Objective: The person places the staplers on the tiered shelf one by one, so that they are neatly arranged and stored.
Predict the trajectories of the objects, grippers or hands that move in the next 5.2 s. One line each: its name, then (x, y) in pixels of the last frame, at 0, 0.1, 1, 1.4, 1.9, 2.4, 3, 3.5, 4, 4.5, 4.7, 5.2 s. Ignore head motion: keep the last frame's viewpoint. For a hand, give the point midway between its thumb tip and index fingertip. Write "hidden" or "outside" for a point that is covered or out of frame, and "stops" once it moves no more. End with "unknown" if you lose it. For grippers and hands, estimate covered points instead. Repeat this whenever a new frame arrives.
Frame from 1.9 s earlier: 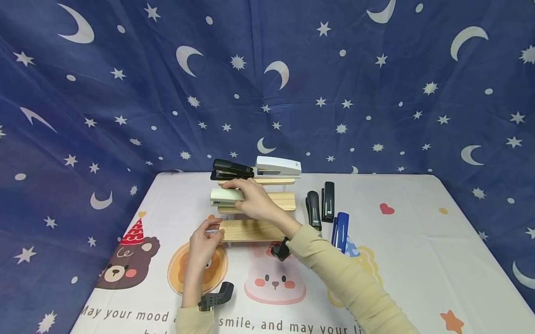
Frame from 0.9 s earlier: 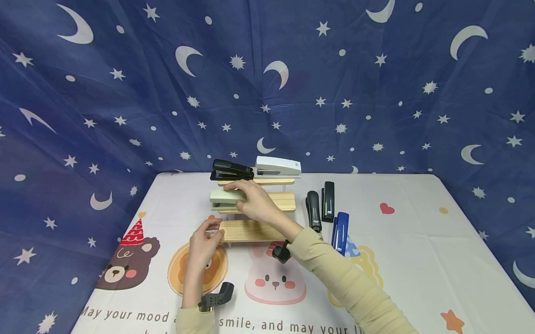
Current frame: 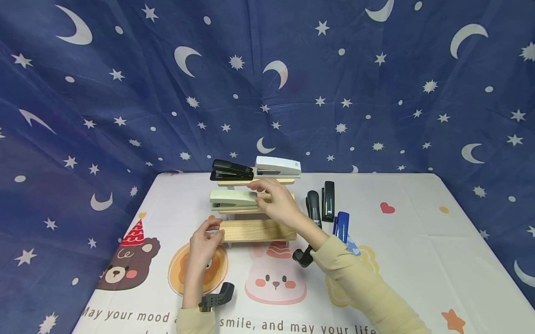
blue stapler: (341, 230) (341, 230) (341, 230) (341, 230) (341, 230) (343, 237) (343, 237) (342, 237) (345, 234) (349, 231) (351, 228) (348, 221)
right hand: (252, 193) (257, 194) (301, 204) (319, 212) (339, 219) (344, 221) (341, 224) (340, 225) (344, 224) (351, 223) (352, 221) (349, 214)

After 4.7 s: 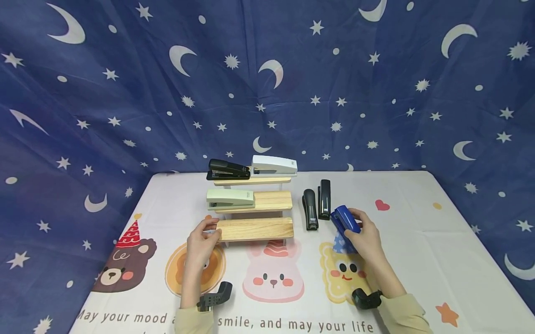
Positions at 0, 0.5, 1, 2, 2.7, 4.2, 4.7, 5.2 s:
blue stapler: (347, 224) (344, 217) (333, 207) (305, 196) (286, 194) (276, 195) stops
right hand: (348, 218) (345, 212) (333, 205) (305, 193) (288, 191) (271, 192) stops

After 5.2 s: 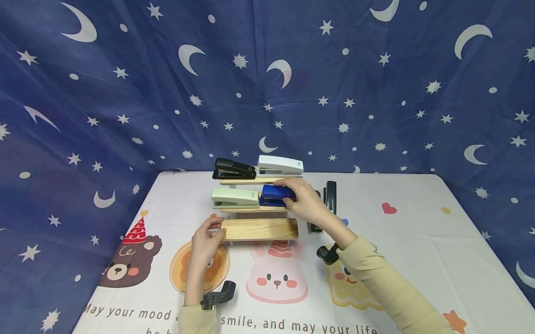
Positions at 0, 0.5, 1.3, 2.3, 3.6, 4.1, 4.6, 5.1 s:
glossy black stapler: (330, 199) (330, 199) (330, 199) (331, 201) (330, 200) (332, 202) (339, 207) (343, 212)
right hand: (278, 191) (289, 190) (316, 187) (331, 188) (331, 192) (334, 195) (340, 199) (345, 203)

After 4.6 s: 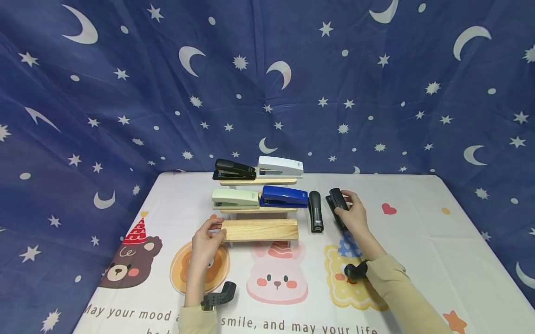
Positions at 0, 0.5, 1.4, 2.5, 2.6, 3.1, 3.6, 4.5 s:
glossy black stapler: (339, 208) (343, 212) (340, 214) (315, 221) (312, 222) (293, 223) (275, 224) (245, 227)
right hand: (340, 199) (345, 204) (341, 210) (316, 218) (312, 220) (294, 221) (274, 224) (244, 225)

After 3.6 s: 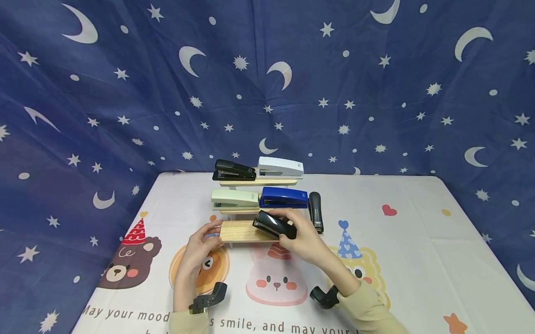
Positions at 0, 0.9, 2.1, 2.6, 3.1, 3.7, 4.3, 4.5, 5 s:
glossy black stapler: (275, 225) (245, 228) (233, 229) stops
right hand: (274, 225) (244, 226) (230, 226) (230, 224) (239, 223) (260, 224) (284, 222) (292, 220) (309, 215)

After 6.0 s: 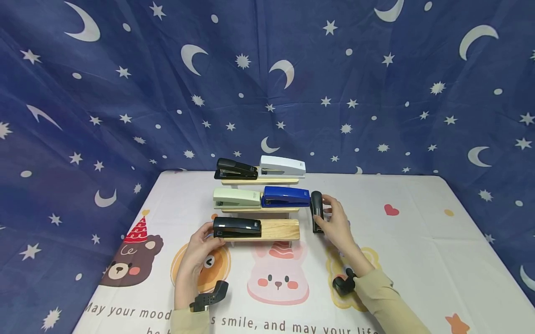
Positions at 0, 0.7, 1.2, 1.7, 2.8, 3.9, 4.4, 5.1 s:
rounded matte black stapler: (318, 212) (316, 211) (317, 211) (319, 211) (326, 214) (328, 220) (322, 223) (306, 225)
right hand: (318, 206) (317, 205) (317, 204) (320, 206) (329, 211) (330, 218) (324, 222) (308, 223)

